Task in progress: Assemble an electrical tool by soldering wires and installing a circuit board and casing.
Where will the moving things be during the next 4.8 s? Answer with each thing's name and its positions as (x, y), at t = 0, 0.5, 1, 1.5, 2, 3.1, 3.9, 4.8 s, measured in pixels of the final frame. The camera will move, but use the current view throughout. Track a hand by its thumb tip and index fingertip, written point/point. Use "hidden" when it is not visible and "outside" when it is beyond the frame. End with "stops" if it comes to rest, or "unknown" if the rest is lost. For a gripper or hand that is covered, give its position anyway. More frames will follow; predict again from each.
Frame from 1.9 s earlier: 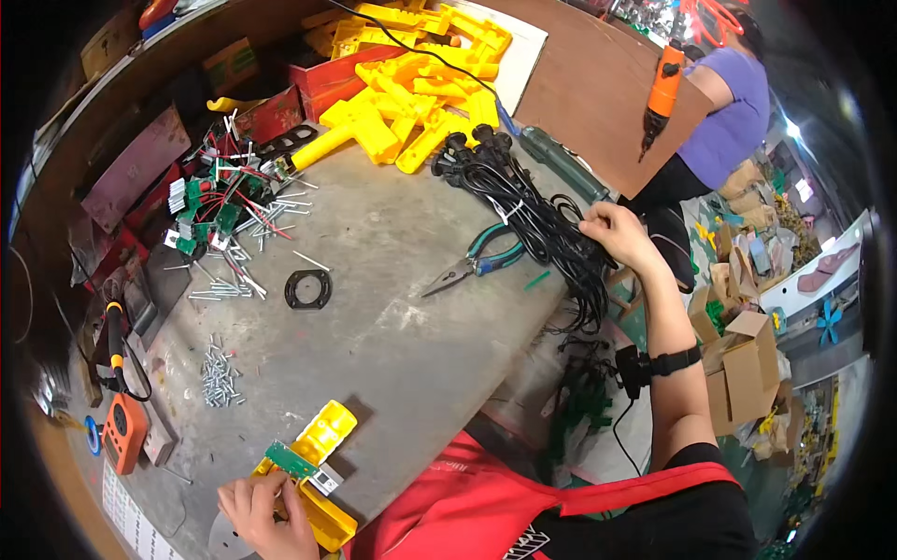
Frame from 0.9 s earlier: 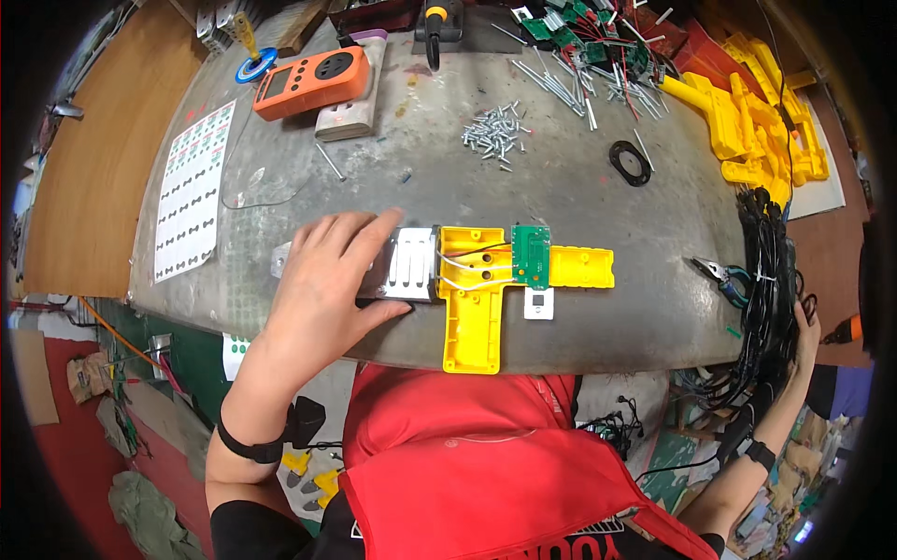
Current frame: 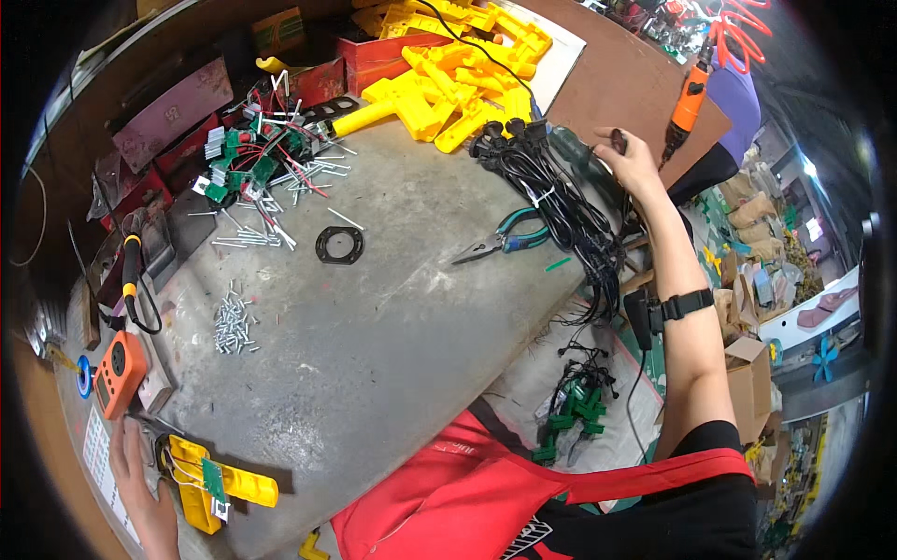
green circuit board: (213, 479) (204, 495) (204, 495) (204, 495) (204, 495) (204, 495) (203, 477) (210, 474)
black power cord with plug: (624, 189) (560, 411) (408, 422) (357, 455) (319, 495) (306, 442) (309, 434) (329, 464)
black and orange soldering iron: (132, 266) (132, 266) (132, 266) (132, 266) (132, 266) (132, 266) (238, 310) (257, 382)
left hand: (150, 486)/(129, 422) outside/(428, 519) (224, 484)/(250, 473) (278, 480)/(301, 472) (309, 512)/(330, 502) (269, 505)/(257, 506) (250, 497)/(238, 496) (253, 495)/(240, 495)
right hand: (597, 152)/(596, 137) (600, 106)/(484, 104) (461, 252)/(433, 253) (295, 399)/(286, 370) (244, 491)/(265, 486) (205, 349)/(211, 339) (233, 262)/(236, 255) (257, 351)/(267, 345)

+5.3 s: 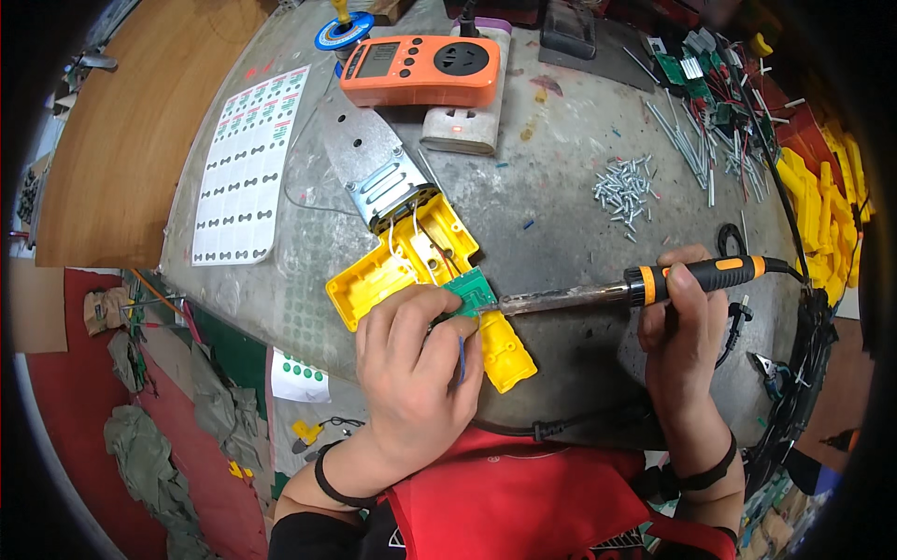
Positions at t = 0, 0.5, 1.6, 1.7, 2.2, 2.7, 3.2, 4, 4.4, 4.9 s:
black and orange soldering iron: (648, 284) (651, 288) (681, 291) (680, 290) (684, 289) (694, 290) (689, 289) (665, 285) (656, 277) (657, 282)
right hand: (679, 263)/(659, 260) (683, 268)/(667, 262) (720, 267)/(702, 258) (718, 270)/(701, 260) (723, 269)/(706, 259) (726, 274)/(716, 260) (724, 271)/(710, 264) (700, 265)/(687, 264) (682, 257)/(671, 257) (686, 262)/(673, 259)

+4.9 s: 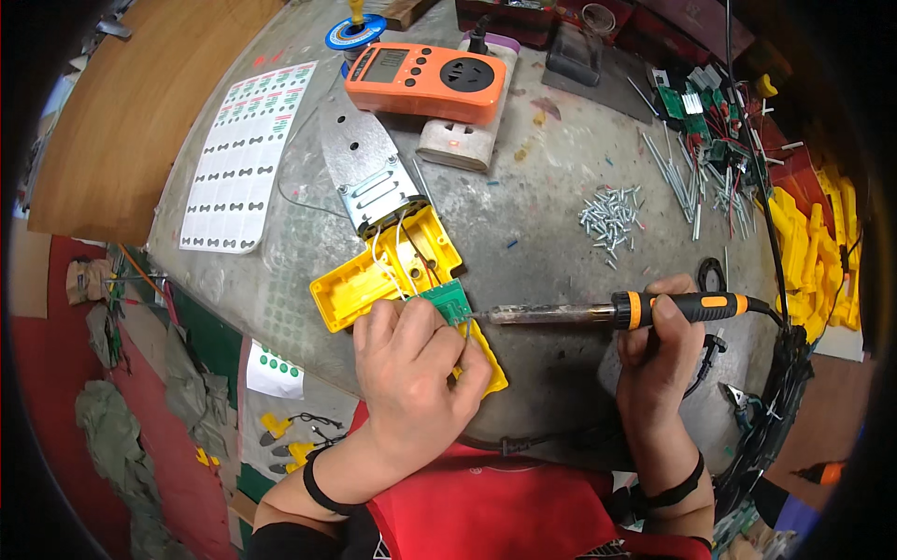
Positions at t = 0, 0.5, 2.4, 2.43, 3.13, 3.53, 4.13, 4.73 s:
black power cord with plug: (589, 434) (588, 433) (644, 410) (644, 412) (640, 414) (633, 420) (646, 405) (605, 426)
black and orange soldering iron: (634, 309) (645, 312) (606, 37) (606, 37) (606, 37) (606, 37) (773, 135) (630, 278)
right hand: (664, 293)/(652, 289) (676, 299)/(665, 292) (694, 203)/(679, 162) (695, 223)/(681, 183) (634, 282)/(619, 249) (630, 103)/(624, 36) (764, 141)/(766, 102) (654, 257)/(637, 255)

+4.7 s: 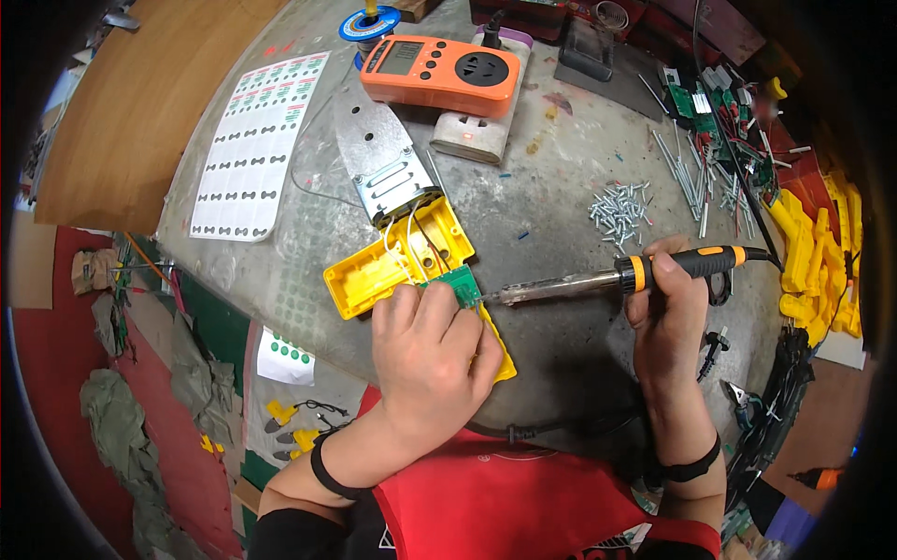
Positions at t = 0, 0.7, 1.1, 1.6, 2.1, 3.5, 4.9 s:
black power cord with plug: (610, 417) (612, 418) (611, 416) (613, 417) (612, 419) hidden (658, 385)
black and orange soldering iron: (638, 273) (633, 278) (636, 285) (636, 291) (634, 294) (651, 293) (636, 56)
right hand: (662, 253)/(645, 251) (662, 280)/(644, 255) (667, 294)/(655, 262) (669, 305)/(656, 267) (663, 307)/(657, 272) (681, 309)/(673, 269) (704, 99)/(683, 52)

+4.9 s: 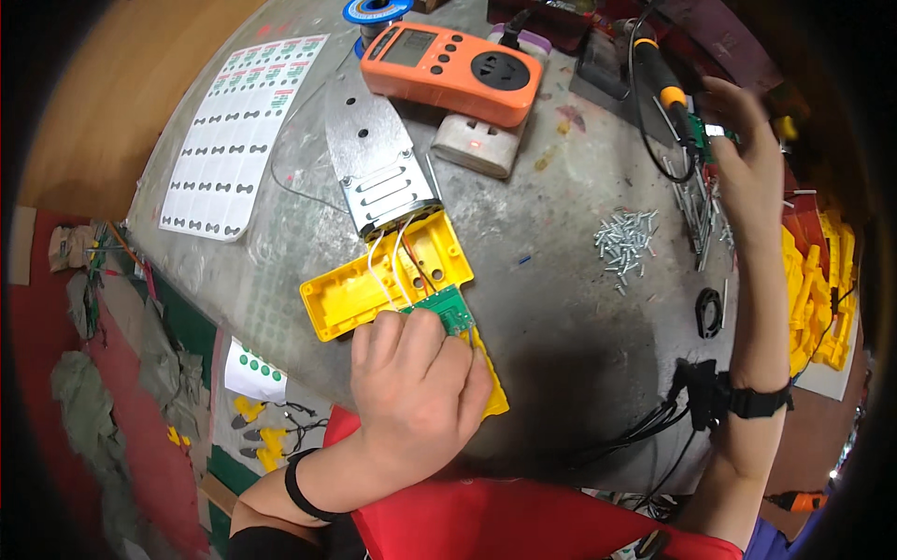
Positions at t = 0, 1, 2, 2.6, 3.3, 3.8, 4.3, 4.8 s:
yellow tool casing with metal heating plate: (406, 263) (406, 263) (524, 357) (558, 384) (550, 382) (556, 370) (560, 377) (544, 377)
green circuit board: (444, 311) (437, 318) (580, 376) (594, 375) (545, 387) (548, 380) stops
black power cord with plug: (648, 424) (652, 424) (696, 413) (722, 385) stops
dark green electric screwdriver: hidden hidden (770, 448) (770, 448) (770, 448) (770, 448) (770, 448) (776, 415)
left hand: (467, 356)/(455, 366) (451, 374)/(432, 372) (412, 359)/(482, 288) (544, 364)/(551, 356) (529, 374)/(521, 363) (527, 357)/(539, 352) (522, 368)/(549, 353) (586, 258)/(599, 250)
right hand: (721, 135)/(706, 84) (710, 375)/(708, 352) (727, 395)/(744, 386) (585, 434)/(591, 413) (549, 458)/(544, 429) (543, 457)/(542, 428) (712, 419)/(730, 390) (768, 420)/(782, 411)

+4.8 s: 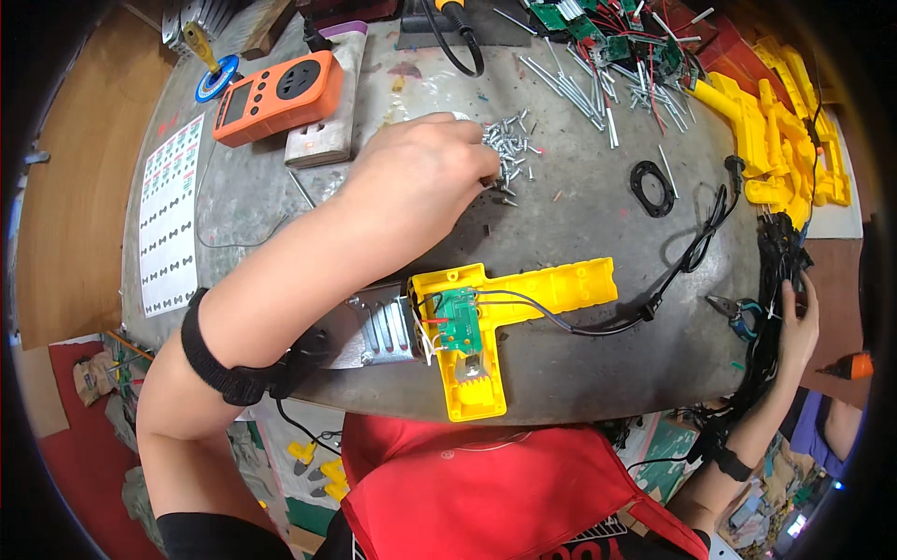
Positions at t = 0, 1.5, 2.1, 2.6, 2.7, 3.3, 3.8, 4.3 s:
yellow tool casing with metal heating plate: (446, 316) (446, 316) (446, 316) (448, 297) (451, 295) (454, 289) (465, 286) (455, 314)
green circuit board: (458, 321) (458, 321) (458, 321) (463, 304) (466, 305) (471, 301) (476, 296) (465, 317)
dark green electric screwdriver: (799, 280) (803, 342) (687, 353) (672, 354) (660, 359) (588, 362) (710, 307) (837, 267)
left hand: (469, 187)/(477, 173) (433, 367)/(447, 359) (452, 362)/(468, 338) (471, 378)/(485, 318) (477, 388)/(489, 320) (485, 379)/(487, 298) (489, 382)/(491, 301) (375, 367)/(344, 272)

